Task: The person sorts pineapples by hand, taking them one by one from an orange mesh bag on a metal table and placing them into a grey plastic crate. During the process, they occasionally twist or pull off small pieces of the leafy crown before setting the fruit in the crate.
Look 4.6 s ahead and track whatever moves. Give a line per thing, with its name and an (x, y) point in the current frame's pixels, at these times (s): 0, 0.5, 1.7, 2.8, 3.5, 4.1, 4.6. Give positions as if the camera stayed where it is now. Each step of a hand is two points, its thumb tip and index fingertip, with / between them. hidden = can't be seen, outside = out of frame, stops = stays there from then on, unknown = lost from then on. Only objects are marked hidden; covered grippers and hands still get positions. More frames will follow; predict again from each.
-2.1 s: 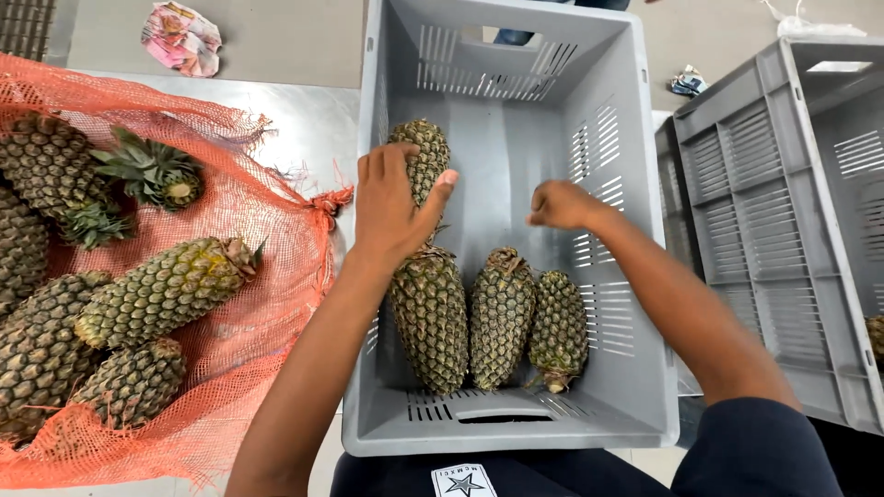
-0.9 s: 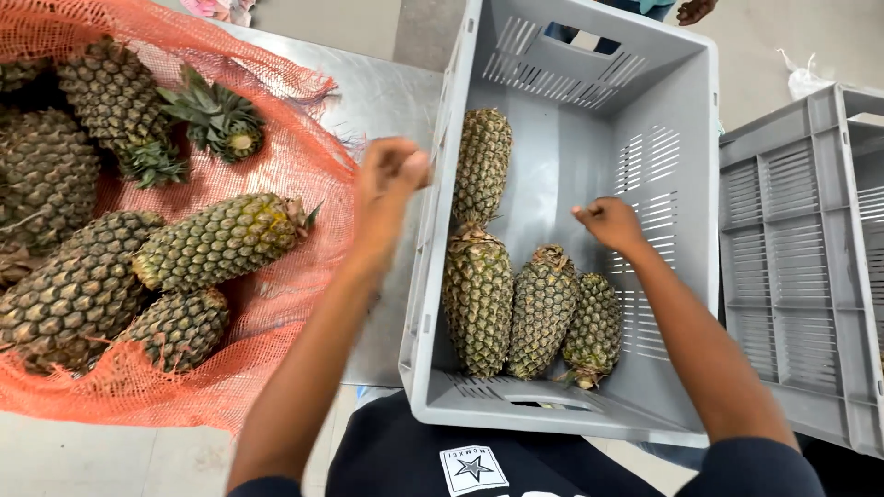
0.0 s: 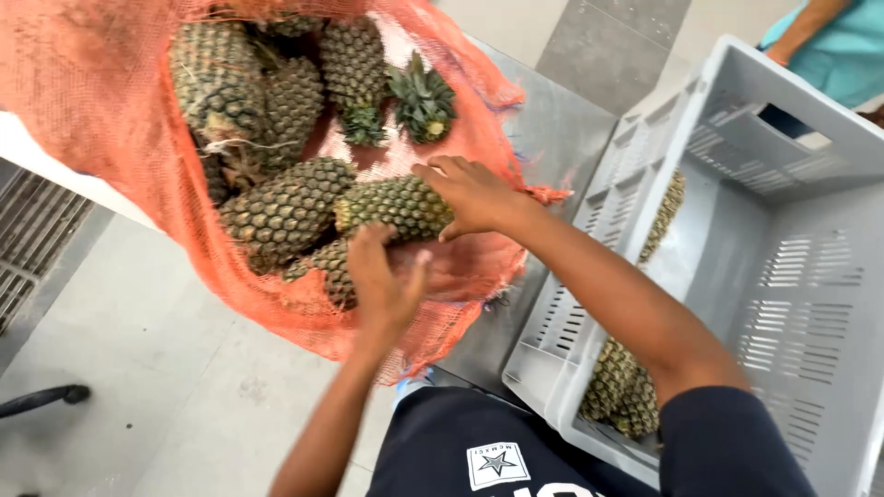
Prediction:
large green pineapple: (608, 380) (608, 380) (608, 380) (608, 380) (608, 380) (608, 380) (593, 318)
yellow-green pineapple: (401, 208) (397, 211) (793, 189) (669, 239) (753, 238) stops
left hand: (427, 257)/(391, 227) (457, 276)/(406, 243) (634, 277)/(645, 201) (631, 278)/(635, 210) (618, 268)/(621, 209) (617, 275)/(634, 216) (620, 300)/(600, 242)
right hand: (447, 246)/(416, 168) (433, 244)/(392, 175) (749, 190)/(796, 164) (658, 229)/(677, 228) (681, 347)/(689, 305) (664, 329)/(673, 290) (617, 309)/(631, 271)

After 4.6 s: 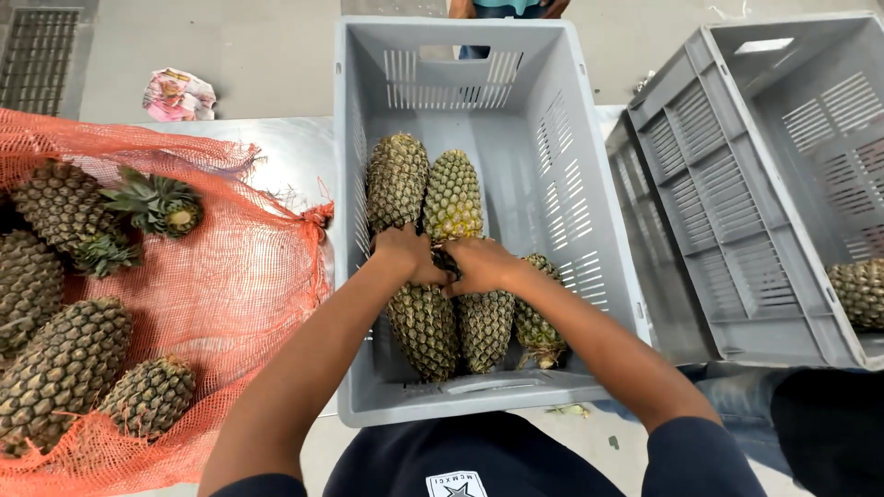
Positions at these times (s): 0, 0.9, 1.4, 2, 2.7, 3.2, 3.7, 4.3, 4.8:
large green pineapple: (423, 318) (418, 316) (403, 299) (416, 314) (432, 323) (434, 281) (443, 271) (471, 315) (470, 338)
grey-green pineapple: (485, 318) (485, 318) (485, 318) (485, 318) (485, 318) (508, 282) (512, 282) (531, 301) (547, 329)
left hand: (446, 287)/(415, 243) (442, 270)/(414, 226) (403, 258)/(386, 234) (414, 269)/(399, 239) (472, 373)/(462, 293) (462, 349)/(453, 303) (476, 355)/(464, 264) (490, 327)/(465, 255) (492, 352)/(463, 332)
right hand: (449, 296)/(451, 254) (439, 292)/(441, 251) (394, 341)/(443, 256) (418, 305)/(436, 252) (452, 290)/(452, 318) (530, 309)/(488, 301) (509, 323)/(491, 314) (558, 346)/(516, 310) (565, 373)/(533, 303)

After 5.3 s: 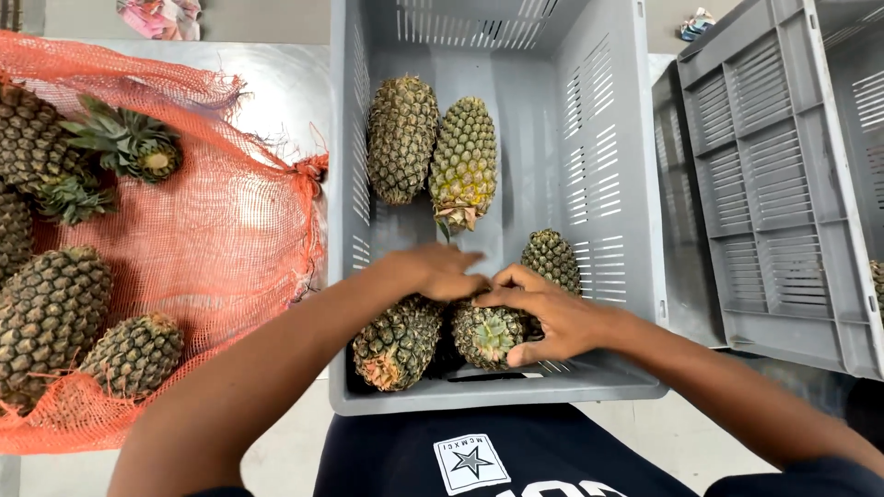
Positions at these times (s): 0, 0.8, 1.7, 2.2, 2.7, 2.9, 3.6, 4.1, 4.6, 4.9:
large green pineapple: (398, 338) (381, 322) (381, 322) (393, 297) (389, 283) (385, 281) (367, 322) (359, 332) (360, 311) (354, 318)
grey-green pineapple: (489, 331) (485, 324) (472, 324) (472, 324) (463, 313) (468, 312) (458, 329) stops
small dark green pineapple: (551, 269) (551, 282) (528, 285) (514, 296) (502, 293) stops
yellow-green pineapple: (463, 160) (463, 160) (463, 160) (463, 160) (463, 160) (463, 160) (463, 160) (448, 165) (438, 207) (400, 235)
left hand: (474, 278)/(468, 249) (510, 286)/(495, 279) (519, 286)/(493, 281) (489, 270)/(463, 255) (452, 274)/(429, 207) (441, 274)/(420, 208) (421, 312)/(400, 291) (419, 328)/(411, 263) (402, 380)/(384, 298) (395, 371)/(382, 288)
right hand: (516, 364)/(482, 303) (523, 263)/(521, 215) (524, 320)/(535, 304) (533, 307)/(487, 246) (474, 361)/(438, 279) (486, 356)/(444, 281) (443, 231)/(442, 187) (436, 131)/(476, 120) (426, 227)/(459, 155) (398, 277)/(399, 209)

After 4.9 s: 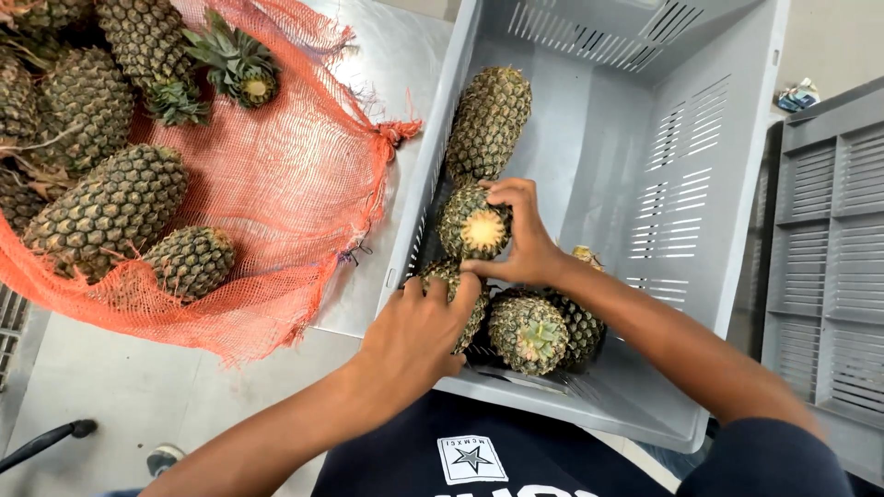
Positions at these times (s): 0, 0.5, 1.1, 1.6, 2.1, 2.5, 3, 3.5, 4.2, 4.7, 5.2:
brown-green pineapple: (488, 126) (488, 126) (476, 132) (493, 126) (474, 155) (476, 145) (473, 155) (484, 137) stops
grey-green pineapple: (528, 331) (528, 331) (528, 331) (528, 331) (528, 331) (528, 331) (528, 331) (528, 331) (559, 331) (545, 312) (524, 331)
small dark green pineapple: (576, 312) (576, 312) (576, 312) (576, 312) (576, 312) (576, 312) (576, 312) (576, 312) (594, 306) (580, 215) (546, 234)
yellow-green pineapple: (475, 225) (447, 228) (451, 238) (452, 238) (452, 237) (460, 218) stops
left hand: (453, 361)/(460, 277) (460, 355)/(479, 255) (494, 317)/(482, 230) (497, 318)/(489, 230) (491, 317)/(481, 229) (525, 229)/(503, 129) (516, 196)/(496, 111) (542, 261)/(533, 185) (565, 392)/(583, 306) (557, 390)/(585, 309) (551, 327)/(524, 235)
right hand: (465, 267)/(489, 200) (453, 257)/(465, 204) (504, 176)/(467, 151) (487, 168)/(468, 140) (473, 190)/(491, 114) (495, 157)/(496, 100) (540, 315)/(519, 242) (593, 349)/(545, 267) (604, 295)/(561, 277) (593, 255)/(589, 180) (574, 274)/(540, 206)

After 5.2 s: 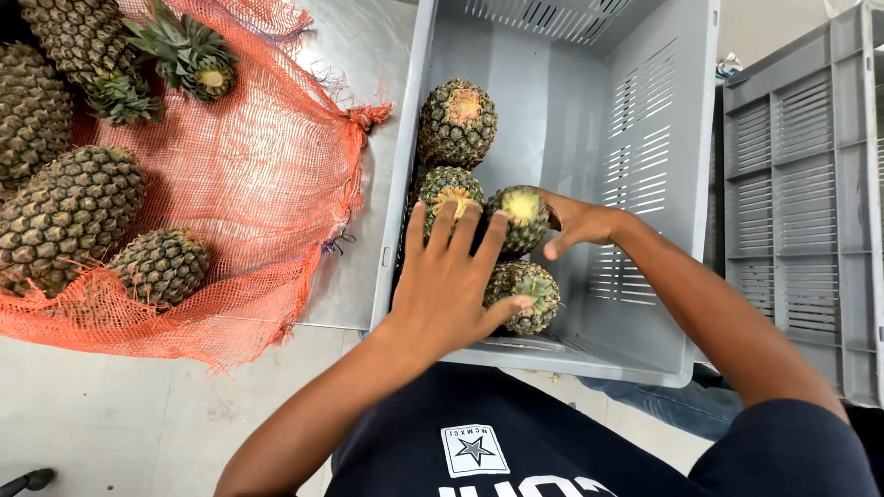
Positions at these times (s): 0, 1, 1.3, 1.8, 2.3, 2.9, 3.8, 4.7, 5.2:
small dark green pineapple: (517, 221) (486, 250) stops
small brown-green pineapple: (157, 268) (157, 268) (157, 268) (113, 272) (126, 263) (45, 245) (518, 153) (525, 152) (510, 176)
orange mesh bag: (159, 173) (159, 173) (159, 173) (166, 151) (168, 162) (133, 203) stops
left hand: (527, 301)/(496, 214) (261, 264)/(204, 240) (190, 279)/(105, 264) (110, 310)/(95, 313) (51, 351)/(62, 351) (107, 250)/outside (423, 112)/(433, 108) (541, 154)/(515, 147) (533, 181)/(514, 139)
right hand: (546, 256)/(510, 195) (424, 189)/(416, 148) (247, 278)/(213, 231) (179, 284)/(98, 242) (191, 277)/(114, 230) (169, 263)/(55, 187) (564, 241)/(598, 83) (508, 195)/(516, 121) (507, 217)/(502, 150)

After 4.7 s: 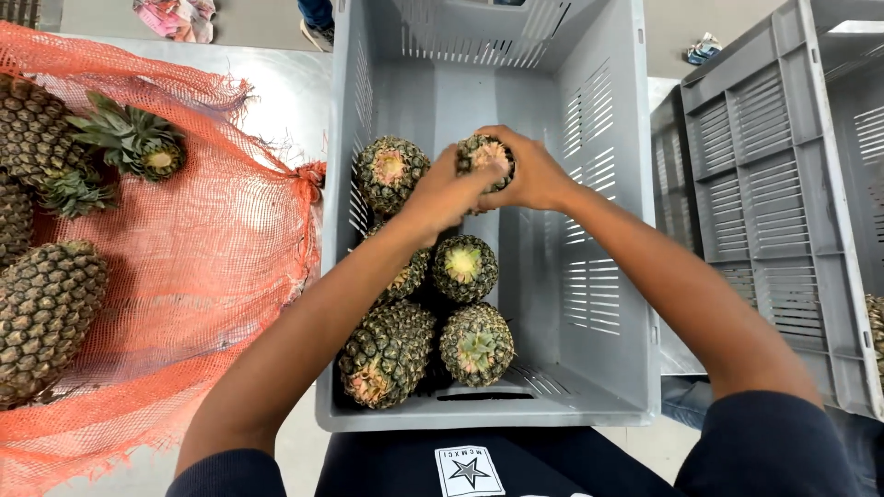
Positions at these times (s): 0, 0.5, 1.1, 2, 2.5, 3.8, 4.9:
small brown-green pineapple: (483, 166) (473, 190) (463, 200) stops
large brown pineapple: (41, 320) (41, 320) (41, 320) (41, 320) outside outside (481, 54)
left hand: (497, 167)/(477, 161) (494, 192)/(475, 154) (438, 190)/(441, 158) (155, 277)/(72, 249) (103, 293)/outside (111, 248)/(33, 228) (530, 138)/outside
right hand: (477, 208)/(477, 137) (479, 228)/(468, 165) (491, 142)/(482, 140) (224, 223)/(216, 187) (152, 267)/(62, 218) (107, 172)/(59, 173) (532, 133)/outside

